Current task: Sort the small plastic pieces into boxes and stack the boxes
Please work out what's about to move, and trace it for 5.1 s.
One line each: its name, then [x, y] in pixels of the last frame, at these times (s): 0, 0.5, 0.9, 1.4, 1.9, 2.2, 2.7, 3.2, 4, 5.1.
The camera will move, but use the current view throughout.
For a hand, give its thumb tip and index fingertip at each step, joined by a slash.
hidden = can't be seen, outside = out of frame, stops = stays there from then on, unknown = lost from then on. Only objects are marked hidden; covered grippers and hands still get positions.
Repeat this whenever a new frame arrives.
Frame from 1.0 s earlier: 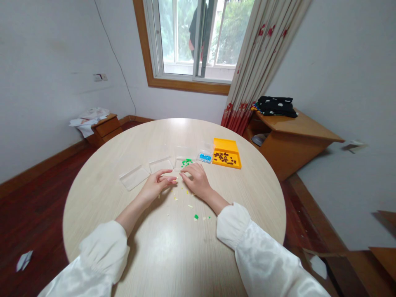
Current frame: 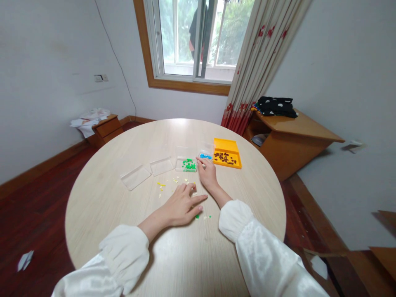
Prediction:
small green plastic piece: [206, 197] [193, 188] [183, 181] [170, 173] [174, 177] [187, 166] hidden hidden hidden hidden
square green plastic piece: [197, 217] [197, 217] [197, 217] [197, 217] [197, 217] [197, 217] [197, 217] [194, 204] hidden [171, 173]
left hand: [203, 209]/[208, 198] [174, 188]/[176, 192] [167, 184]/[170, 188] [171, 173]/[164, 167] [177, 179]/[169, 173] [174, 174]/[171, 177] [184, 204]/[199, 213] [187, 202]/[197, 206] [173, 186]/[176, 187] [176, 175]/[171, 173]
right hand: [198, 161]/[193, 159] [198, 160]/[193, 159] [197, 160]/[193, 159] [193, 164]/[188, 163] [175, 181]/[172, 180] [188, 166]/[186, 167] [192, 162]/[192, 160] [191, 163]/[192, 160] [190, 165]/[188, 162] [186, 168]/[184, 168]

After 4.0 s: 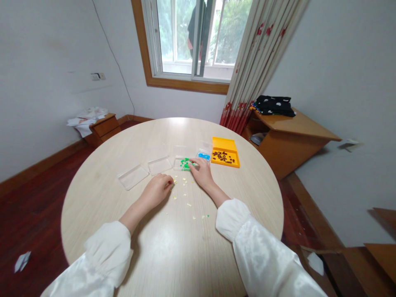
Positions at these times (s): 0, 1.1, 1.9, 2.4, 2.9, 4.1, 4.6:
tiny green plastic piece: [208, 215] [208, 215] [208, 215] [208, 215] [208, 215] hidden [171, 175]
left hand: [171, 185]/[174, 187] [174, 174]/[169, 172] [170, 175]/[165, 173] [174, 177]/[170, 175] [189, 206]/[202, 204] [165, 186]/[169, 191] [174, 175]/[172, 177]
right hand: [188, 164]/[187, 161] [184, 168]/[182, 167] [181, 171]/[176, 168] [178, 176]/[175, 176] [192, 162]/[189, 156] [193, 162]/[189, 157] [190, 165]/[185, 162]

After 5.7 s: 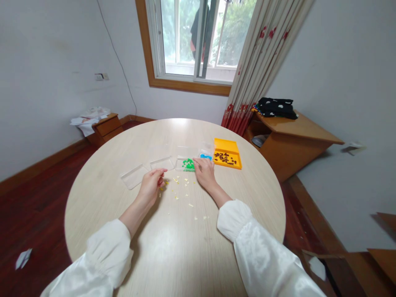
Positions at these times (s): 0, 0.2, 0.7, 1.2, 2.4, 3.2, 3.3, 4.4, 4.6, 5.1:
clear empty plastic box: [135, 177] [135, 177] [135, 176] [139, 175] [144, 172] stops
clear plastic box for yellow pieces: [162, 165] [162, 165] [162, 165] [165, 166] [170, 166] stops
left hand: [166, 171]/[167, 172] [159, 169]/[162, 168] [158, 174]/[157, 165] [159, 175]/[161, 169] [164, 173]/[167, 173] [179, 180]/[178, 181] [173, 174]/[171, 174] [164, 180]/[167, 181] [166, 180]/[168, 182] [183, 184]/[183, 186]
right hand: [195, 162]/[191, 160] [196, 163]/[191, 161] [191, 170]/[190, 167] [198, 165]/[197, 163] [193, 180]/[192, 183] [182, 182]/[180, 181] [187, 179]/[183, 178] [182, 187]/[180, 187] [183, 187]/[181, 189] [182, 183]/[179, 184]

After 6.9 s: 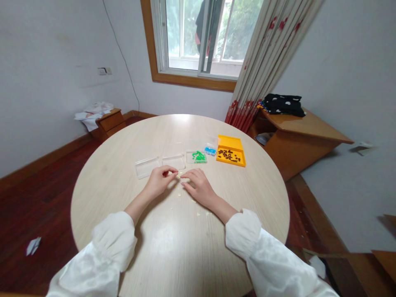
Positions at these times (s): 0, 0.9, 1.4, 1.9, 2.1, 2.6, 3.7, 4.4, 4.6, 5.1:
left hand: [176, 173]/[178, 174] [168, 166]/[165, 175] [181, 177]/[183, 179] [183, 180]/[184, 182] [171, 170]/[172, 171] [162, 165]/[166, 163] [169, 177]/[171, 179] [184, 181]/[182, 185] [178, 172]/[177, 176] [168, 164]/[168, 166]
right hand: [182, 183]/[179, 180] [182, 188]/[178, 188] [185, 179]/[181, 180] [184, 179]/[180, 179] [183, 180]/[179, 174] [182, 182]/[177, 181] [185, 181]/[183, 183] [183, 179]/[180, 180] [182, 180]/[178, 177] [181, 184]/[177, 181]

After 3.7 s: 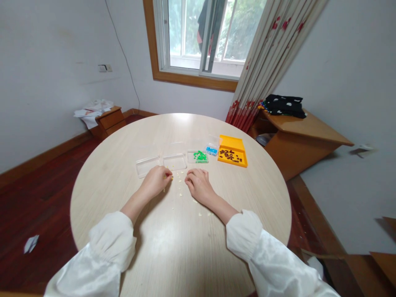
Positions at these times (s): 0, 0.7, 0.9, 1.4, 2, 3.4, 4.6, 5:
small yellow plastic piece: hidden hidden hidden hidden [171, 177] hidden [184, 177] [184, 176]
left hand: [171, 177]/[173, 178] [186, 181]/[185, 185] [181, 172]/[179, 176] [170, 163]/[170, 166] [171, 178]/[171, 179] [166, 165]/[168, 166] [186, 178]/[182, 182] [186, 179]/[183, 179]

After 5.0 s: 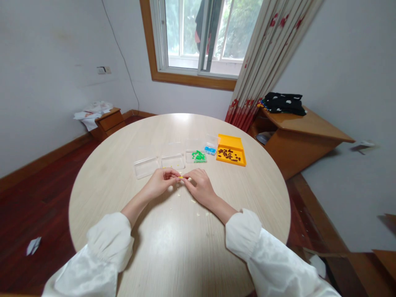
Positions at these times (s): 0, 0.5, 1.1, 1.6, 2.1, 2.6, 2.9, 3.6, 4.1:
small yellow plastic piece: [181, 176] [164, 164] [171, 167] [171, 167] [171, 167] [171, 167] [171, 167] hidden hidden
small yellow plastic piece: hidden hidden [162, 177] [171, 175] [179, 177] [184, 163] [181, 156] hidden hidden
left hand: [183, 179]/[180, 179] [163, 164]/[164, 164] [158, 178]/[164, 180] [170, 175]/[170, 177] [180, 176]/[177, 181] [163, 180]/[158, 184] [161, 184]/[165, 185] [167, 173]/[166, 174] [174, 173]/[167, 172]
right hand: [182, 179]/[182, 180] [183, 180]/[181, 181] [182, 181]/[180, 182] [182, 181]/[178, 177] [180, 181]/[179, 181] [185, 164]/[183, 166] [182, 161]/[179, 160] [174, 171]/[170, 169] [171, 173]/[170, 174]

